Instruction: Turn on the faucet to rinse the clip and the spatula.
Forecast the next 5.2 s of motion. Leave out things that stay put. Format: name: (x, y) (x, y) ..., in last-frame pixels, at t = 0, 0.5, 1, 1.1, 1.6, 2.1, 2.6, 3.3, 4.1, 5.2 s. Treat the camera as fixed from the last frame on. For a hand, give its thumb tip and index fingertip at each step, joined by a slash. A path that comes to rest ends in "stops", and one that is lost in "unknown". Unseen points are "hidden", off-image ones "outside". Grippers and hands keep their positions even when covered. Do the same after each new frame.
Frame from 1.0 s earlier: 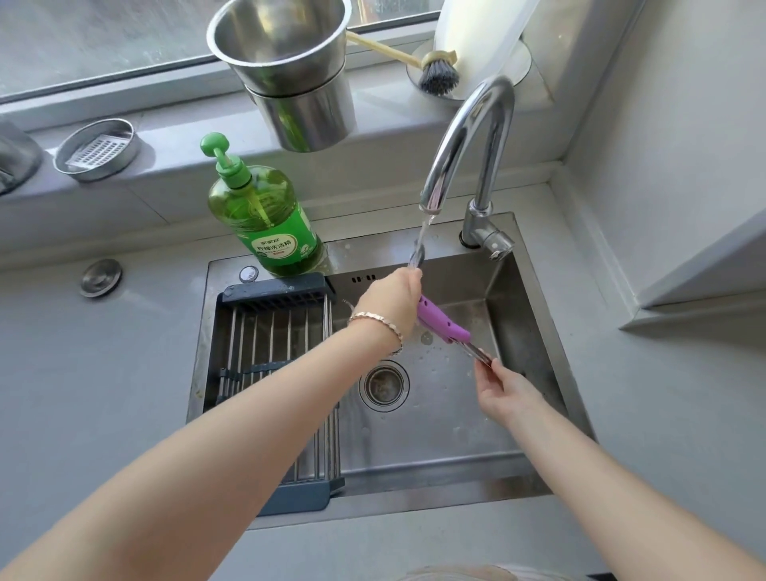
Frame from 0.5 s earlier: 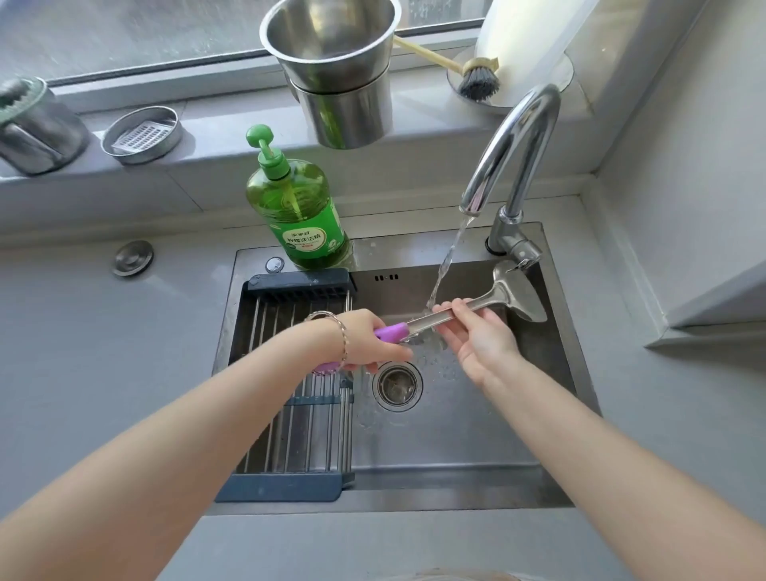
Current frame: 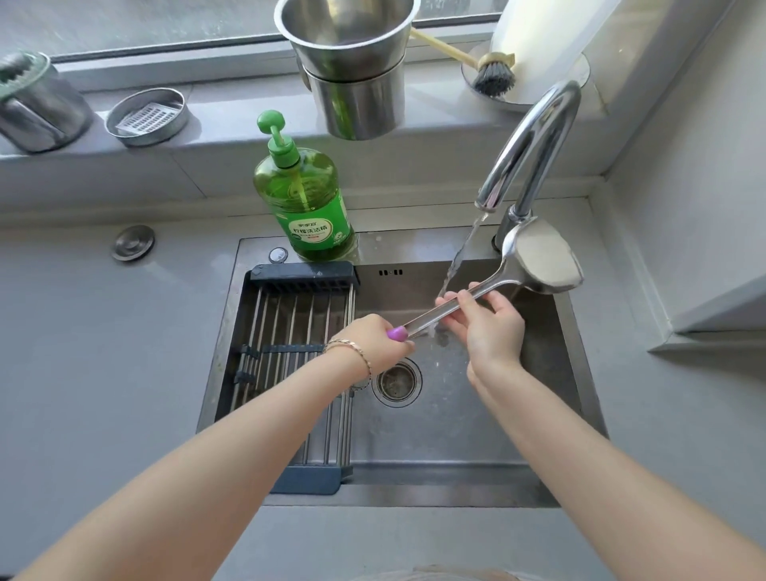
steel spatula with purple handle: (452, 307) (471, 286) (398, 312) (387, 317) (376, 343) (380, 357) (382, 355) (372, 350) (508, 283) (444, 331)
steel tongs (clip): (407, 337) (432, 326) (361, 346) (347, 356) (338, 378) (335, 385) (330, 357) (330, 377) hidden (399, 270)
left hand: (412, 341)/(395, 354) (423, 338)/(415, 342) (351, 354)/(343, 364) (335, 353)/(321, 374) (323, 368)/(307, 389) (322, 373)/(303, 392) (327, 374)/(317, 375) (303, 381)/(298, 385) (470, 301)/(441, 332) (420, 323)/(410, 302)
right hand: (461, 293)/(467, 286) (469, 277)/(473, 272) (437, 273)/(409, 295) (436, 276)/(398, 299) (407, 311)/(424, 278) (424, 293)/(460, 282) (448, 337)/(442, 336) (401, 358)/(418, 294) (505, 279)/(500, 273) (445, 332)/(447, 338)

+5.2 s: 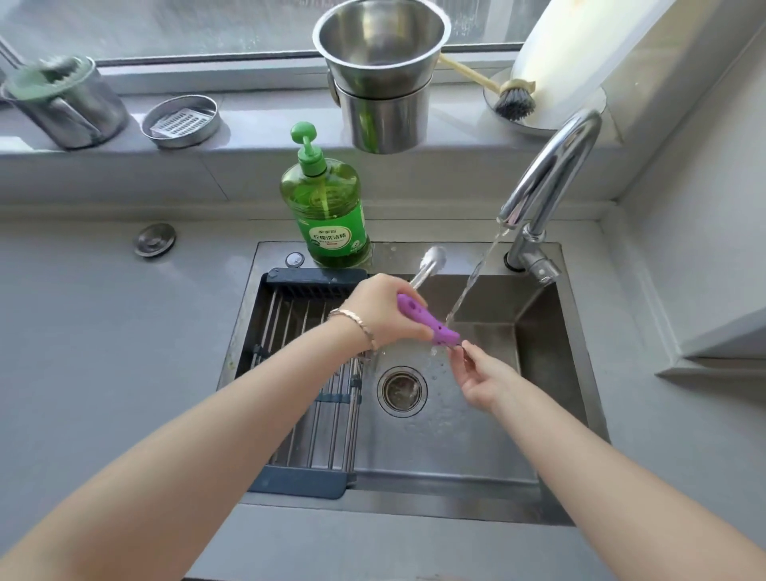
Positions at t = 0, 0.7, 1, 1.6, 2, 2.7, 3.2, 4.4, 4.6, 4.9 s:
steel spatula with purple handle: (457, 341) (465, 334) (464, 357) (456, 345) (454, 330) (437, 309) (431, 320) (510, 393) (484, 387) (443, 383)
steel tongs (clip): (418, 279) (464, 274) (445, 337) (439, 338) (426, 341) (449, 253) (436, 273) (416, 374) (398, 368) (312, 373)
left hand: (436, 331)/(426, 311) (495, 310)/(478, 303) (464, 311)/(447, 284) (469, 250)/(467, 283) (478, 272)/(473, 259) (465, 262)/(465, 248) (449, 269)/(443, 264) (434, 404)/(416, 360) (397, 404)/(399, 360) (311, 402)/(327, 367)
right hand: (457, 342)/(459, 348) (457, 321)/(457, 312) (452, 327)/(452, 309) (444, 314)/(438, 306) (435, 302)/(429, 272) (529, 306)/(545, 281) (516, 302)/(517, 278) (542, 431)/(531, 423) (517, 439)/(508, 422) (448, 422)/(441, 415)

